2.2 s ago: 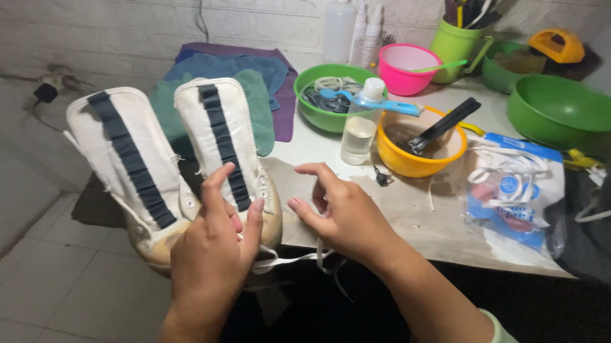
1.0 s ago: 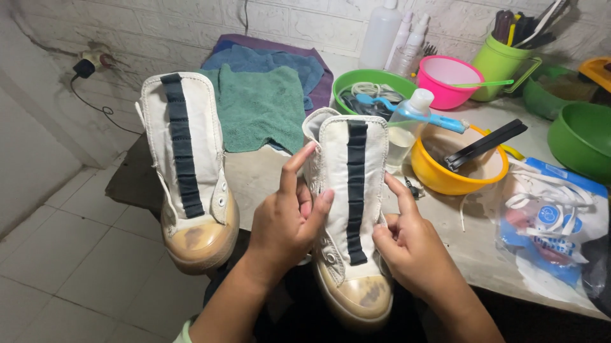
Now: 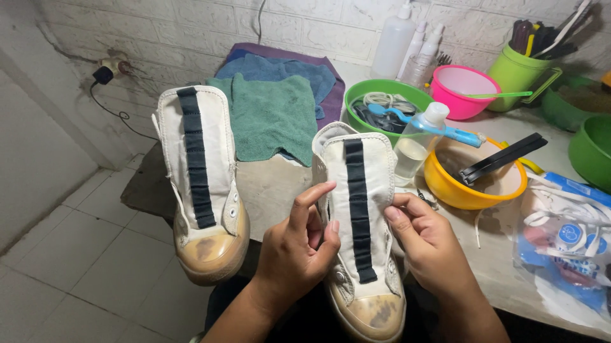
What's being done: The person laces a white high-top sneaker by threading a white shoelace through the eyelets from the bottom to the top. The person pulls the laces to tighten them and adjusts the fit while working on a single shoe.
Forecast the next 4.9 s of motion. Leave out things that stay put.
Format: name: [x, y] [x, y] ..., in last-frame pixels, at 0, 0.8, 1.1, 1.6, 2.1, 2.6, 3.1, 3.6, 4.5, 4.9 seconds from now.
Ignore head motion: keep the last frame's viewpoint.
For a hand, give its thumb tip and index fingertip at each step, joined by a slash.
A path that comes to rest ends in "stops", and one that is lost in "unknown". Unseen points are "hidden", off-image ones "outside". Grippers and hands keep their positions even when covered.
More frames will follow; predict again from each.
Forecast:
white shoelace: hidden [379, 332] outside [346, 318] [359, 327] [336, 274] [337, 278] outside [330, 282] [358, 256]
left hand: [333, 227]/[328, 186] [317, 309]/[306, 320] outside [288, 295]/[282, 305] [358, 326]/[357, 323] [329, 281]/[308, 303] [336, 280]/[312, 302] [333, 276]/[323, 310] [368, 301]/[332, 244] [352, 285]/[341, 275]
right hand: [389, 211]/[375, 205] outside outside/[388, 341] outside outside [374, 299]/[355, 283] [357, 286]/[345, 277] [357, 287]/[341, 278] [366, 297]/[355, 280] [375, 260]/[375, 260]

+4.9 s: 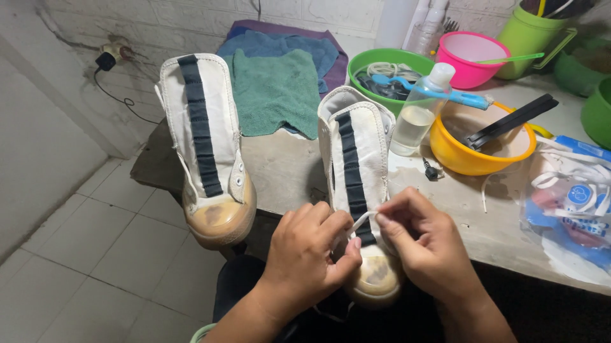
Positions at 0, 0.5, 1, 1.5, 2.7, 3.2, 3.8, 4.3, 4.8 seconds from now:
white shoelace: [363, 220] [379, 226] [387, 239] [434, 241] [430, 238] [450, 250] [408, 249] [457, 247] [467, 238]
left hand: [357, 243]/[346, 234] [367, 235]/[374, 238] [389, 254]/[391, 238] [364, 230]/[363, 235] [388, 247]/[389, 247] [412, 285]/[429, 219] [392, 262]/[394, 271] [388, 261]/[378, 268] [390, 256]/[379, 265]
right hand: [379, 220]/[379, 220] [397, 235]/[392, 225] [407, 252]/[415, 237] [509, 266]/[503, 280] [504, 242]/[490, 261] [505, 261]/[477, 265] [461, 266]/[438, 220] [610, 231]/[604, 210] [592, 204]/[581, 181]

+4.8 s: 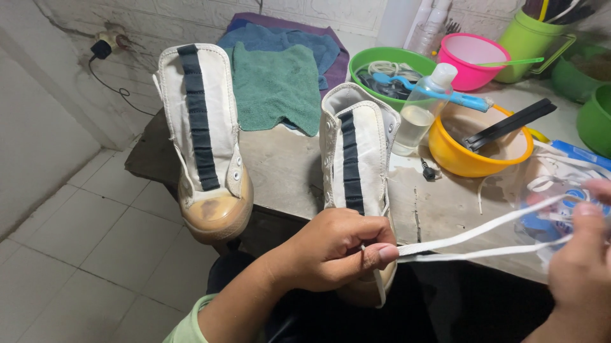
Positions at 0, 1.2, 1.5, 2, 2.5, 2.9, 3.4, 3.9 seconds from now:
white shoelace: [468, 236] [421, 235] [480, 227] [475, 235] [485, 251] [467, 238] [391, 200] [464, 238]
left hand: [392, 252]/[380, 261] [405, 244]/[393, 239] [366, 227]/[374, 226] [378, 232]/[373, 230] [379, 237]/[374, 234] [373, 224]/[375, 218] [351, 203]/[374, 190] [376, 182]/[385, 170]
right hand: [591, 206]/[581, 182] [430, 252]/[434, 201] [416, 241]/[407, 237] [400, 238]/[388, 233] [396, 237]/[411, 236] [391, 240]/[391, 202] [389, 202]/[373, 198] [373, 191]/[376, 213]

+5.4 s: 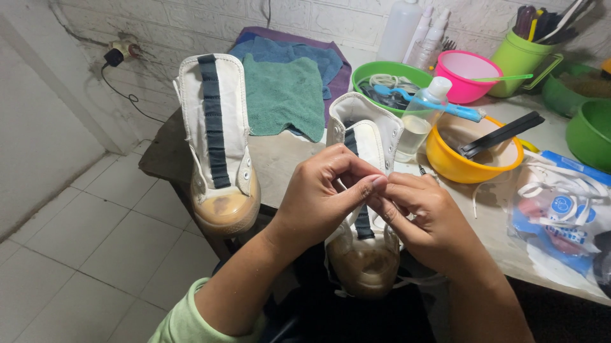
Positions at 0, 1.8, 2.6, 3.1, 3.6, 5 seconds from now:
white high-top sneaker with black stripe: [365, 195] [391, 120] [348, 122] [322, 131] [353, 165] [343, 172]
white shoelace: [406, 278] [413, 278] [332, 267] [451, 217] [451, 282] [371, 226]
left hand: [381, 180]/[381, 180] [289, 206]/[281, 87] [281, 200]/[290, 131] [277, 183]/[300, 170] [308, 184]/[339, 180] [331, 211]/[334, 201]
right hand: [373, 199]/[370, 208] outside/[607, 294] [329, 247]/[328, 231] [558, 212]/[537, 227] [562, 272]/[547, 302] [374, 192]/[363, 191]

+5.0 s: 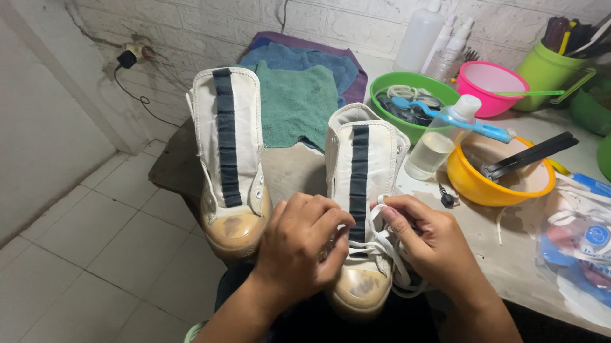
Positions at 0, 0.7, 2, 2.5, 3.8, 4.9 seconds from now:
white shoelace: [387, 250] [383, 247] [363, 258] [371, 253] [398, 229] [397, 241]
left hand: [345, 234]/[348, 224] [350, 249]/[349, 251] [332, 265]/[333, 270] [328, 273]/[337, 252] [355, 229]/[349, 221] [372, 248]/[368, 239]
right hand: [390, 213]/[377, 210] [395, 253]/[403, 225] [383, 257]/[377, 256] [384, 272]/[396, 254] [400, 194]/[399, 210] [420, 235]/[420, 247]

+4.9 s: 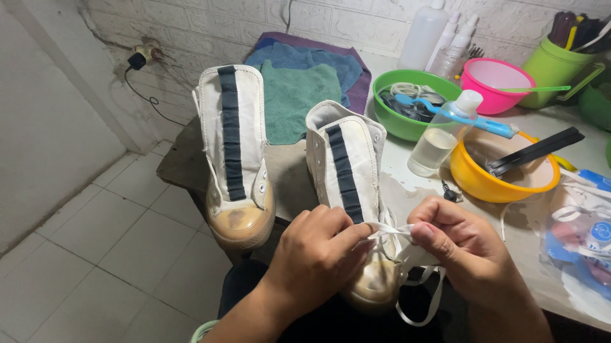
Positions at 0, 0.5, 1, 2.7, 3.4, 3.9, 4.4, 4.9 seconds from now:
white shoelace: [396, 233] [406, 240] [372, 233] [374, 317] [347, 257] [327, 242] [350, 245] [362, 239]
left hand: [371, 240]/[367, 231] [384, 250]/[376, 245] [346, 226]/[353, 243] [300, 303]/[303, 294] [340, 292]/[327, 296] [289, 241]/[305, 257] [330, 243]/[341, 215] [335, 235]/[341, 219]
right hand: [419, 228]/[419, 241] [422, 227]/[424, 237] [388, 241]/[392, 237] [489, 337]/outside [375, 265]/[370, 262] [374, 231]/[358, 222] [376, 195]/[365, 177] [352, 177]/[374, 116]

